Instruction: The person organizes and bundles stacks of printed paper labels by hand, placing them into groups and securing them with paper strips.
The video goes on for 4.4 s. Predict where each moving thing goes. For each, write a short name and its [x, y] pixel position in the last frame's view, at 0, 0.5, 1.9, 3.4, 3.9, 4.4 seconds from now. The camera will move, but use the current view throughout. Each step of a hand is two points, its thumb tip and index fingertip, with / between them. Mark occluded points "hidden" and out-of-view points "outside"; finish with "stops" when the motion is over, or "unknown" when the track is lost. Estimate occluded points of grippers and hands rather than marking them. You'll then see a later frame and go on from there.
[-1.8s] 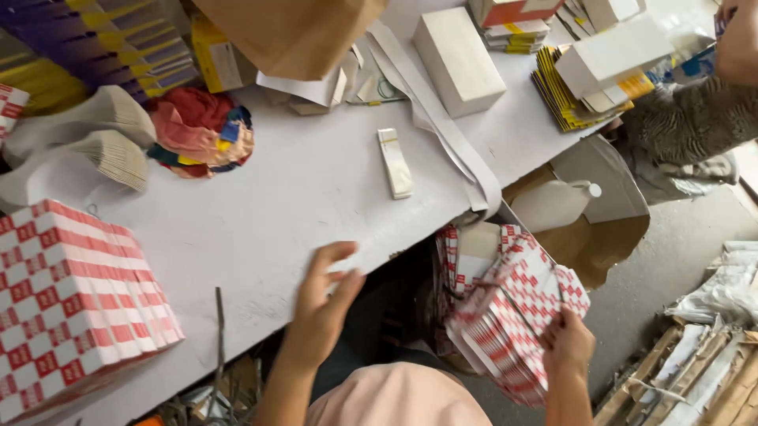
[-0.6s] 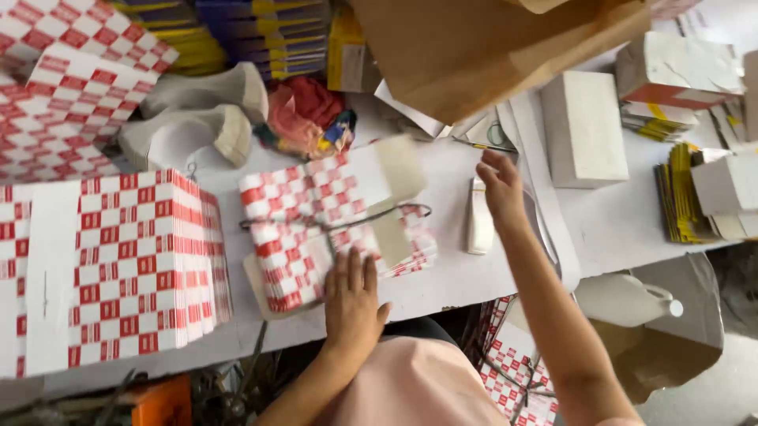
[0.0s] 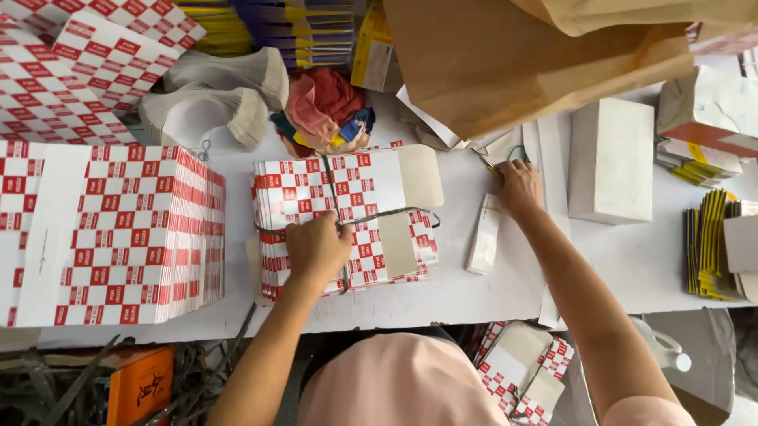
bundle of red-and-white checkered flat cartons: [346, 220] [344, 226] [331, 220] [298, 238] [333, 319] [351, 304]
dark plastic strap: [340, 222] [332, 223] [206, 274] hidden hidden hidden
small yellow-handled snips: [493, 169] [404, 251] hidden [483, 169] stops
left hand: [348, 229]/[334, 228] [336, 221]/[340, 234] [232, 283]/[235, 284] unknown
right hand: [503, 177]/[499, 170] [410, 260]/[411, 268] [421, 163]/[421, 143] [328, 280]/[301, 192] [460, 275]/[439, 239] [510, 270]/[462, 237]

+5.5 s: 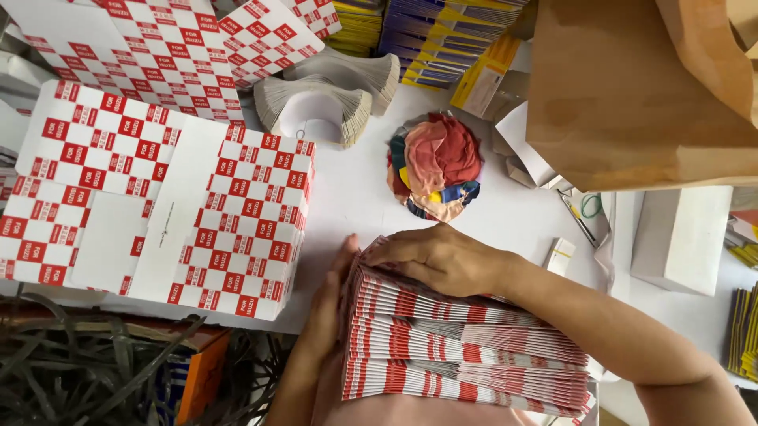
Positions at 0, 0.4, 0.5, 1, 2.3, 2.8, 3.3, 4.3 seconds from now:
bundle of red-and-white checkered flat cartons: [464, 343] [477, 346] [475, 346] [480, 302] [452, 263] [471, 326] [465, 330] [442, 350]
left hand: [331, 273]/[350, 243] [433, 410]/[435, 306] [420, 395]/[436, 307] [438, 313]/[458, 270] [425, 352]/[432, 306] [382, 354]/[355, 263] [333, 321]/[351, 276] [369, 336]/[376, 274]
right hand: [392, 273]/[368, 261] [391, 275]/[361, 253] [389, 263]/[360, 223] [743, 266]/outside [534, 277]/[508, 267] [527, 366]/[546, 304] [480, 377]/[463, 337] [516, 303]/[491, 298]

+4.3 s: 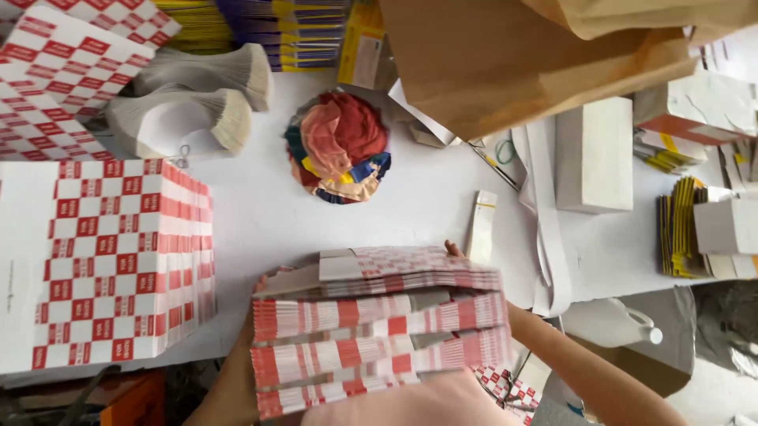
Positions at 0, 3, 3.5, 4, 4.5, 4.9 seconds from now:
bundle of red-and-white checkered flat cartons: [381, 329] hidden hidden [312, 339] [391, 289] [384, 299]
white paper band: hidden [362, 172] [412, 262] stops
right hand: [454, 261]/[434, 263] [383, 147]/[387, 149] [383, 272]/[387, 233] [422, 355]/[401, 302] [447, 296]/[448, 271] [450, 304]/[450, 268]

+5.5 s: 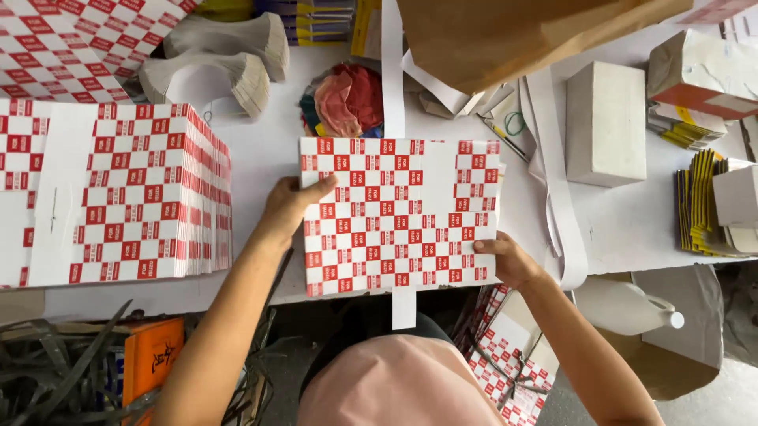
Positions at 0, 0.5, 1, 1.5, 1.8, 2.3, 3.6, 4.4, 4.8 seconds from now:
white paper band: [394, 118] [394, 118] [394, 118] [394, 118] [394, 118] [399, 316] [399, 177] [388, 102] [400, 105]
left hand: [332, 184]/[324, 181] [341, 188]/[339, 198] [342, 182]/[338, 190] [393, 265]/[399, 184] [393, 267]/[398, 183] [392, 264]/[398, 182] [410, 251]/[392, 186] stops
right hand: [478, 245]/[461, 235] [481, 246]/[468, 244] [481, 250]/[470, 244] [483, 253]/[500, 233] [413, 339]/[411, 324] [415, 345]/[411, 338] [416, 174]/[417, 172] [394, 124]/[411, 141] [403, 124]/[405, 128]

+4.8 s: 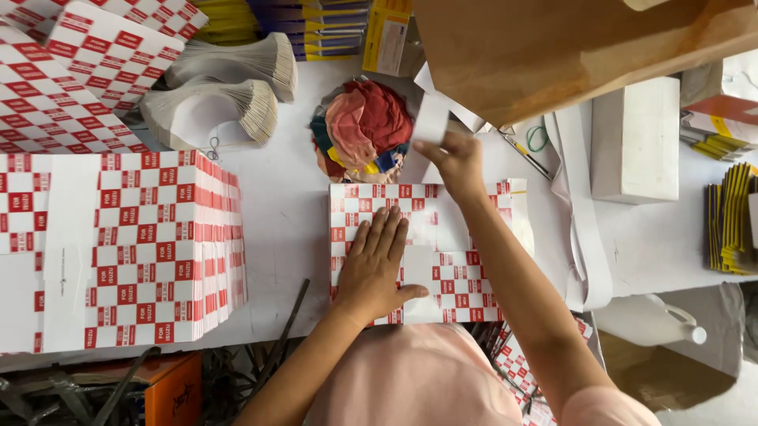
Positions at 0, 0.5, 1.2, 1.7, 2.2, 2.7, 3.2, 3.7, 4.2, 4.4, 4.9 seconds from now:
white paper band: [424, 160] [420, 235] [415, 233] [415, 251] [413, 233] [416, 240] stops
left hand: [425, 293]/[401, 219] [419, 287]/[417, 226] [423, 279]/[416, 223] [420, 274]/[413, 225] [421, 276]/[413, 229] [420, 310]/[415, 233] [419, 312]/[415, 234] stops
right hand: [418, 151]/[419, 154] [425, 292]/[417, 279] [411, 291]/[449, 236] [407, 218]/[412, 173] [405, 260]/[437, 191] [504, 235]/[509, 223] [526, 227]/[534, 226] [523, 235]/[528, 207] [523, 220]/[531, 205] [524, 228]/[529, 216] [524, 234]/[527, 215]

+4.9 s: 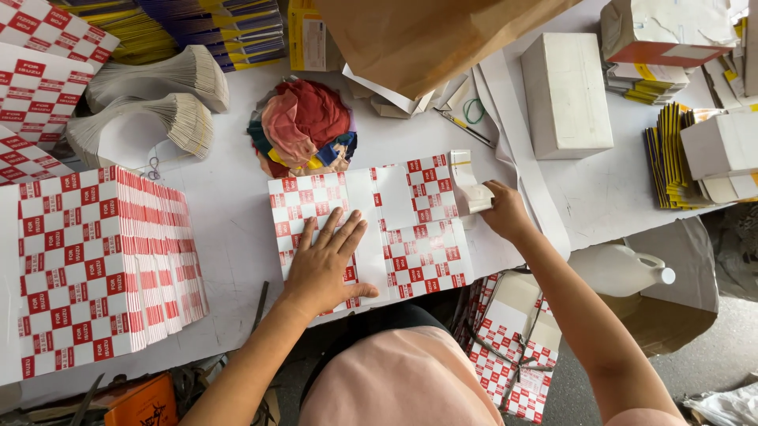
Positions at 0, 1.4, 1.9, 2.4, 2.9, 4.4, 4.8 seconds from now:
bundle of red-and-white checkered flat cartons: [370, 234] [365, 236] [369, 232] [370, 254] [385, 250] hidden hidden
white paper band: [366, 232] [367, 236] [367, 232] [374, 250] [389, 251] hidden hidden
left hand: [379, 298]/[364, 221] [375, 296]/[365, 224] [301, 208]/[281, 192] [299, 309]/[246, 244] [305, 297]/[250, 237] unknown
right hand: [476, 207]/[476, 188] [378, 279]/[396, 207] [430, 203]/[427, 192] [450, 266]/[470, 181] [448, 279]/[441, 248] [562, 344]/[578, 351] [509, 359]/[517, 369]

